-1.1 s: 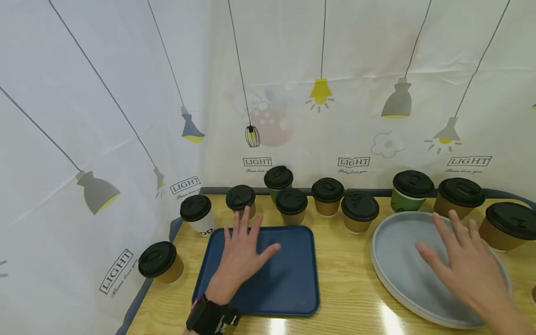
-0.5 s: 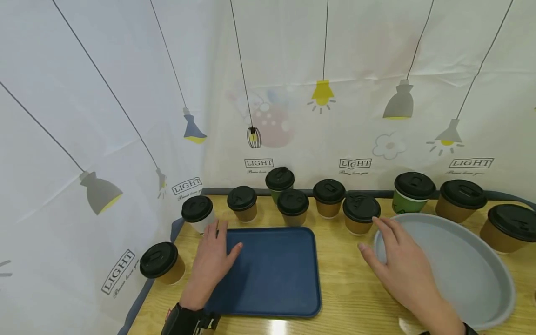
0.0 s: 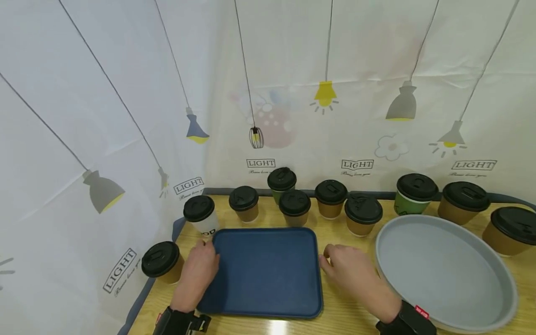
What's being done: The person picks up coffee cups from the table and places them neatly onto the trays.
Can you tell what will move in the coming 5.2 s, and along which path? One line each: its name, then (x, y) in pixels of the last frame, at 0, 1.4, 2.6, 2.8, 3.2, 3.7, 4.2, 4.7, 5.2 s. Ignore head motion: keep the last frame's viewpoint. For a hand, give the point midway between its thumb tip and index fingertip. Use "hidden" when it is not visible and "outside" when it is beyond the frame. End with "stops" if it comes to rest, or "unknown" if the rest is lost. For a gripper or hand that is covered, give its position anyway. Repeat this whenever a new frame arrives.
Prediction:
blue rectangular tray: (263, 272) (283, 276) stops
left hand: (218, 248) (229, 256) stops
right hand: (320, 255) (342, 270) (343, 269) (335, 255) (317, 220) (303, 208) (299, 205) (296, 204) (303, 204)

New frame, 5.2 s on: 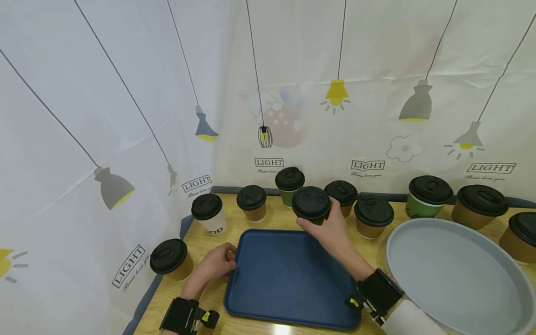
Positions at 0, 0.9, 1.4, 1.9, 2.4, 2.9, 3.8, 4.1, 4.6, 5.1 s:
small brown cup with black lid: (311, 209) (335, 234) stops
left hand: (238, 255) (239, 255) (239, 254) (239, 255) (239, 255) (240, 249) (288, 194) (289, 184) stops
right hand: (311, 204) (336, 226) (334, 229) (335, 232) (351, 277) (356, 281) stops

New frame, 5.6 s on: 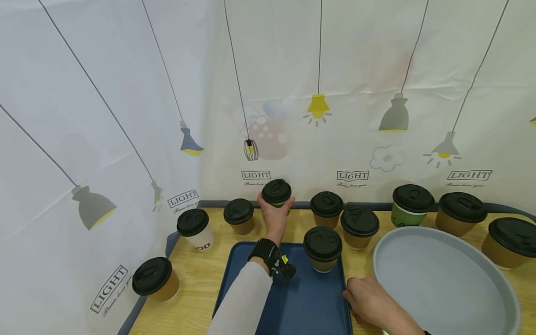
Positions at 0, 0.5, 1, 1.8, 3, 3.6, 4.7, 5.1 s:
green cup with black lid: (276, 197) (278, 198) (276, 204) (276, 225) (284, 245) stops
left hand: (277, 192) (279, 191) (276, 196) (276, 216) (284, 236) (285, 237) (238, 222) (235, 214)

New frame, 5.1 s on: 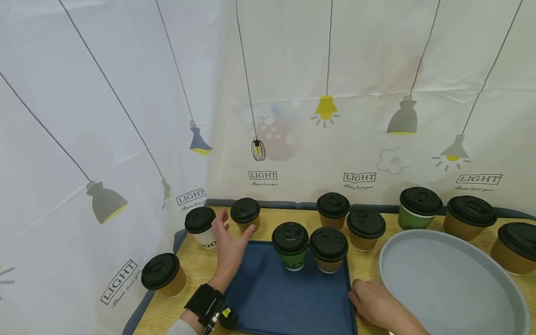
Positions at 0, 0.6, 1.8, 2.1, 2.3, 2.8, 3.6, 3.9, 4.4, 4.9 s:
small brown cup with black lid: (246, 216) (246, 216) (245, 216) (246, 216) (245, 216) (244, 219) (250, 233) (251, 240) (255, 246) (255, 248)
left hand: (242, 213) (243, 206) (248, 211) (248, 211) (248, 211) (248, 213) (253, 228) (253, 233) (257, 239) (258, 242)

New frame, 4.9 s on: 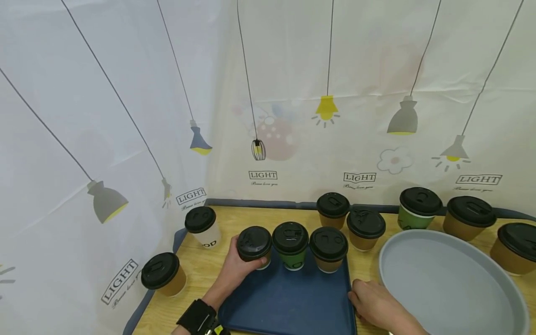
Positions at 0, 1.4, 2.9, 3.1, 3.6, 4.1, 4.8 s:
large brown cup with black lid: (164, 274) (164, 274) (163, 274) (163, 273) (163, 272) (164, 267) (185, 257)
left hand: (258, 241) (223, 246) (163, 259) (163, 260) (166, 264) (168, 259) (195, 248)

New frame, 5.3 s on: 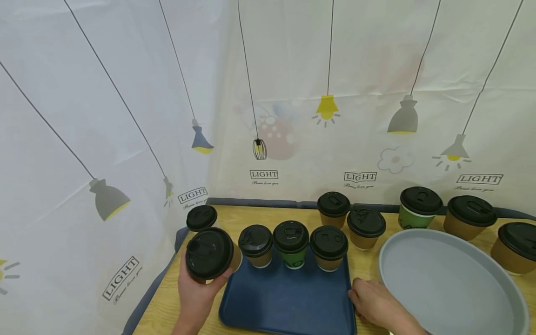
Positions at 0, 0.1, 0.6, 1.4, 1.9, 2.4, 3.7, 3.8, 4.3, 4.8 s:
large brown cup with black lid: (213, 255) (218, 255) (260, 263) (312, 282) (322, 290) (327, 293) stops
left hand: (221, 250) (227, 250) (265, 255) (311, 267) (319, 276) (322, 279) (285, 257) (280, 255) (246, 232) (221, 218)

